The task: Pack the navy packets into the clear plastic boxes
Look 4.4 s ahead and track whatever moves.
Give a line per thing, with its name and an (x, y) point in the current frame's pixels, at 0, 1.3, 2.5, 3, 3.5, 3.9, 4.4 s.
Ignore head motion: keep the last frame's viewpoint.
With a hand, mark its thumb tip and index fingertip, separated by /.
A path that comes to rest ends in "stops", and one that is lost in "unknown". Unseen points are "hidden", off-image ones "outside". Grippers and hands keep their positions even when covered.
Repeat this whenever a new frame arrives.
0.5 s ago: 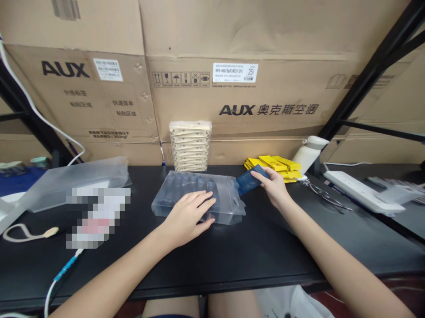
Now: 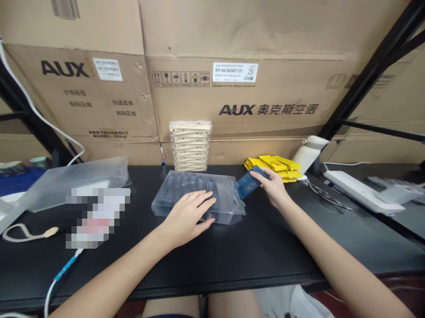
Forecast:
navy packet: (250, 181) (248, 188) (244, 197) (239, 195) (242, 192) (244, 191) (246, 191)
right hand: (250, 171)/(252, 171) (245, 176)/(246, 175) (245, 187)/(241, 185) (243, 188)/(241, 185) (245, 185)/(246, 182) (246, 184)/(246, 182) (248, 182)/(248, 180)

